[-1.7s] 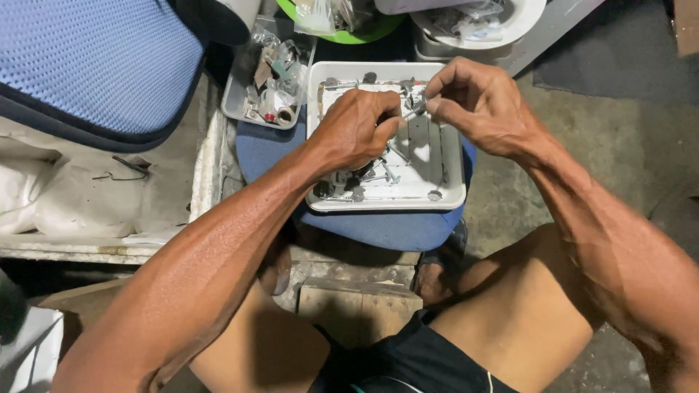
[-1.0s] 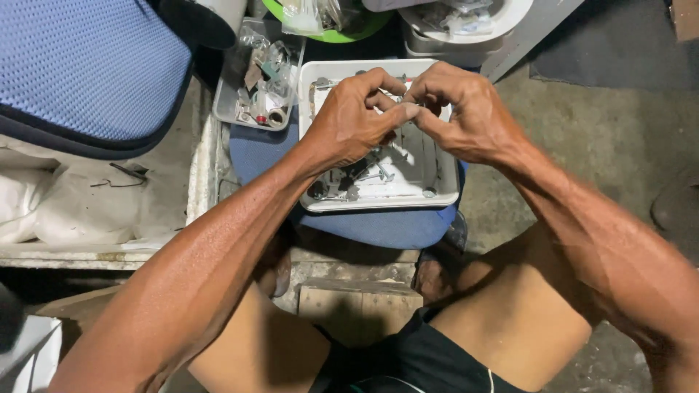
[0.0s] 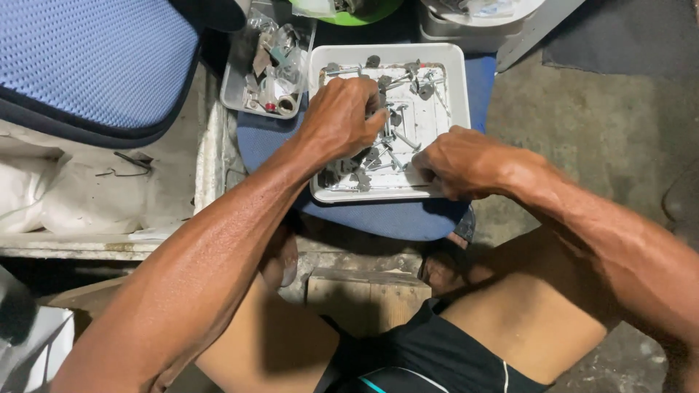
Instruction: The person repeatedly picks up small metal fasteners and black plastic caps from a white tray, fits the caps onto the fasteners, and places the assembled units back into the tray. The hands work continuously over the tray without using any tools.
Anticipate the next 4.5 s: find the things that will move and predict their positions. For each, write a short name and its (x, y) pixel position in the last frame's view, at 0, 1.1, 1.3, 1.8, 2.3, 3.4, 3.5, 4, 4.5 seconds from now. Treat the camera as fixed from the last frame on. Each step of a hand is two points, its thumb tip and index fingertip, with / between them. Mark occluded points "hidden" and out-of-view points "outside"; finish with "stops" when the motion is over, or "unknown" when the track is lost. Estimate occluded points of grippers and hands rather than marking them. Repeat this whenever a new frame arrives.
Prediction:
silver metal nail: (405, 140) (419, 108) (417, 120) (416, 100) (420, 89) hidden hidden hidden hidden
left hand: (377, 113)/(374, 117) (400, 114)/(403, 115) (397, 123)/(397, 124) (428, 105)/(414, 102) (375, 98)/(364, 96) (410, 87)/(396, 80) (413, 88)/(391, 87) (403, 92)/(399, 93) (401, 101)/(393, 92)
right hand: (448, 190)/(438, 191) (437, 104)/(429, 102) (432, 122)/(433, 120) (417, 101)/(425, 98) (433, 89)/(431, 88) (407, 78)/(411, 83) (404, 84)/(413, 88) (399, 95)/(398, 82) (408, 93)/(404, 87)

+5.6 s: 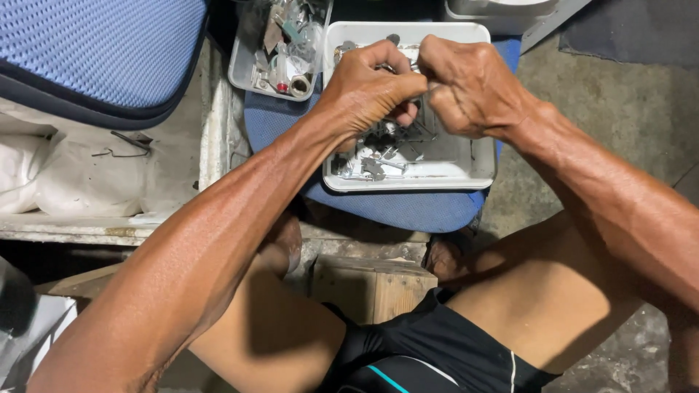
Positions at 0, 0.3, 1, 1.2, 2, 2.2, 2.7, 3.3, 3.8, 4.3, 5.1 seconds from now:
silver metal nail: hidden hidden (417, 72) (418, 75) (442, 59) (433, 64) (434, 89) hidden hidden hidden hidden
silver metal nail: hidden hidden hidden hidden hidden hidden hidden hidden (426, 57) (442, 57) (459, 68)
left hand: (420, 92)/(410, 81) (387, 107)/(384, 97) (409, 82)/(411, 78) (412, 84)/(414, 75) (438, 72)/(435, 63) (425, 60)/(424, 58) (414, 98)/(414, 86) (371, 105)/(374, 109) (414, 55)/(416, 53) (428, 66)/(429, 64) (390, 87)/(384, 95)
right hand: (443, 84)/(439, 78) (452, 84)/(441, 73) (435, 77)/(430, 73) (430, 80)/(431, 76) (450, 61)/(455, 79) (462, 63)/(451, 26) (443, 94)/(444, 91) (420, 82)/(413, 75) (443, 49)/(443, 51) (452, 48)/(455, 58) (482, 55)/(464, 45)

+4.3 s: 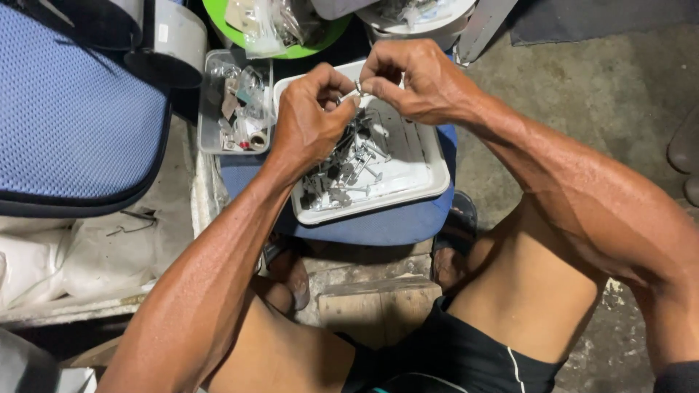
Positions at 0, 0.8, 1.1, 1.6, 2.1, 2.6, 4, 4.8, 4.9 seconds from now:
silver metal nail: (360, 88) (394, 89) hidden hidden hidden hidden hidden hidden hidden
silver metal nail: hidden hidden hidden hidden hidden (377, 84) (361, 73) stops
left hand: (352, 98)/(351, 96) (335, 120)/(332, 127) (319, 126)/(321, 134) (354, 129)/(360, 115) (362, 108)/(358, 117) (354, 112)/(355, 103) (343, 83)/(339, 83) stops
right hand: (366, 79)/(371, 86) (410, 74)/(393, 69) (398, 101)/(386, 91) (385, 81)/(380, 80) (405, 98)/(398, 87) (394, 88)/(375, 74) (365, 74)/(367, 64) (359, 77)/(359, 69) (360, 75)/(359, 67)

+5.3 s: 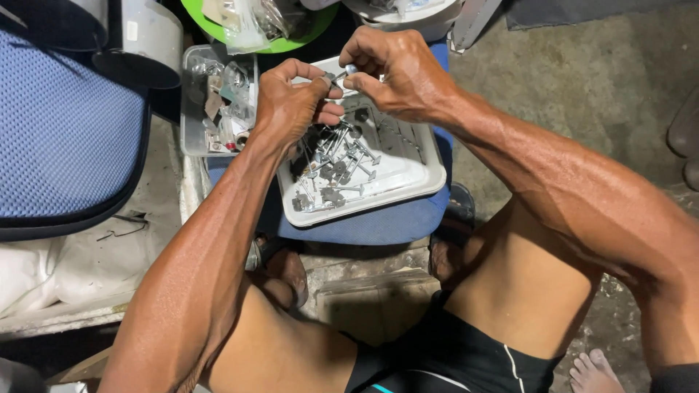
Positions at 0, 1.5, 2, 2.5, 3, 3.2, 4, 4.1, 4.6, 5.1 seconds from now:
silver metal nail: hidden hidden hidden (373, 124) (365, 116) (361, 114) hidden hidden hidden hidden
left hand: (328, 84)/(324, 77) (340, 133)/(339, 136) (338, 102)/(339, 106) (326, 106)/(328, 100) (332, 110)/(337, 100) (334, 113)/(341, 104) (313, 115)/(324, 124) (315, 130)/(318, 137) (313, 143)/(316, 153) (317, 112)/(317, 110)
right hand: (346, 76)/(347, 68) (365, 126)/(367, 126) (381, 149)/(375, 150) (379, 126)/(374, 116) (367, 118)/(363, 113) (366, 118)/(364, 114) (376, 95)/(366, 103) (376, 145)/(364, 144) (388, 158)/(377, 158) (383, 131)/(390, 122)

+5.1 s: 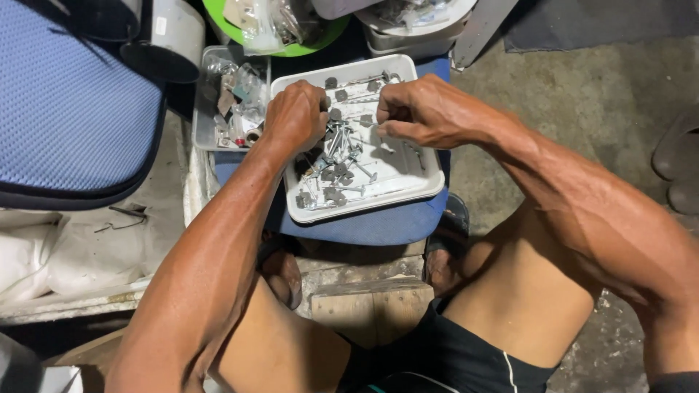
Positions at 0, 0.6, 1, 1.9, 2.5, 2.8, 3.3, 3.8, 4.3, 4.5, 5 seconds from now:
silver metal nail: (380, 132) (380, 118) (376, 118) (362, 105) (372, 101) hidden hidden hidden hidden hidden hidden
silver metal nail: hidden hidden hidden hidden hidden hidden hidden (361, 111) (358, 109) (358, 101) (348, 84)
black plastic cap: hidden hidden hidden hidden hidden hidden hidden (329, 101) (348, 98) (353, 95) (341, 81)
left hand: (322, 116)/(323, 115) (323, 110)/(326, 109) (338, 124)/(332, 124) (342, 107)/(339, 100) (337, 101)/(347, 98) (308, 134)/(319, 138) (309, 121)/(313, 117) (322, 103)/(325, 104) (340, 103)/(341, 104) (345, 94)/(351, 101) (338, 76)/(337, 82)
right hand: (386, 135)/(393, 127) (387, 119)/(386, 117) (380, 119)/(381, 123) (367, 111)/(366, 107) (373, 100)/(383, 100) (387, 100)/(371, 96) (367, 135)/(352, 139) (378, 108)/(383, 114) (374, 112)/(378, 115) (372, 106)/(369, 111) (352, 90)/(349, 79)

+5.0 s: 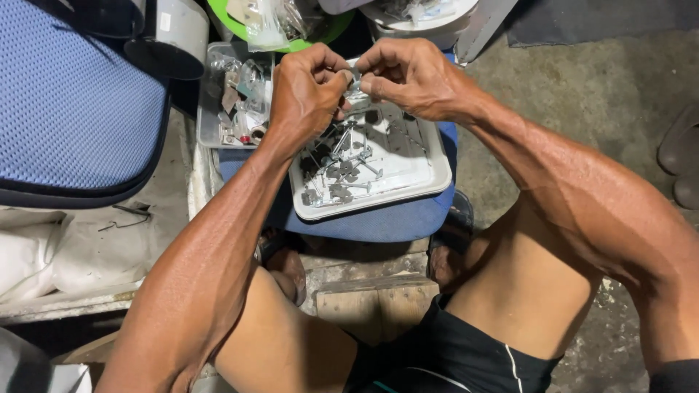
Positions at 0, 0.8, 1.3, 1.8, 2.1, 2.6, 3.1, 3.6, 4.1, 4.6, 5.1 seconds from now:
silver metal nail: hidden hidden (373, 109) (376, 109) (369, 101) (357, 107) (354, 106) (354, 111) hidden hidden hidden
black plastic cap: hidden hidden hidden (329, 101) (335, 95) (342, 96) (350, 97) (360, 98) hidden hidden hidden
left hand: (346, 71)/(345, 77) (321, 110)/(325, 105) (311, 96)/(324, 106) (321, 102)/(319, 102) (329, 101)/(329, 97) (336, 100)/(338, 93) (350, 88)/(350, 86) (351, 97)/(354, 95) (329, 124)/(331, 123) (326, 126)/(321, 119) (337, 114)/(334, 102)
right hand: (361, 84)/(357, 73) (361, 142)/(358, 133) (380, 115)/(383, 110) (379, 107)/(382, 104) (373, 105)/(382, 99) (360, 107)/(371, 103) (356, 106)/(364, 101) (358, 110)/(375, 99) (381, 104)/(380, 111) (364, 160)/(354, 154) (381, 95)/(383, 87)

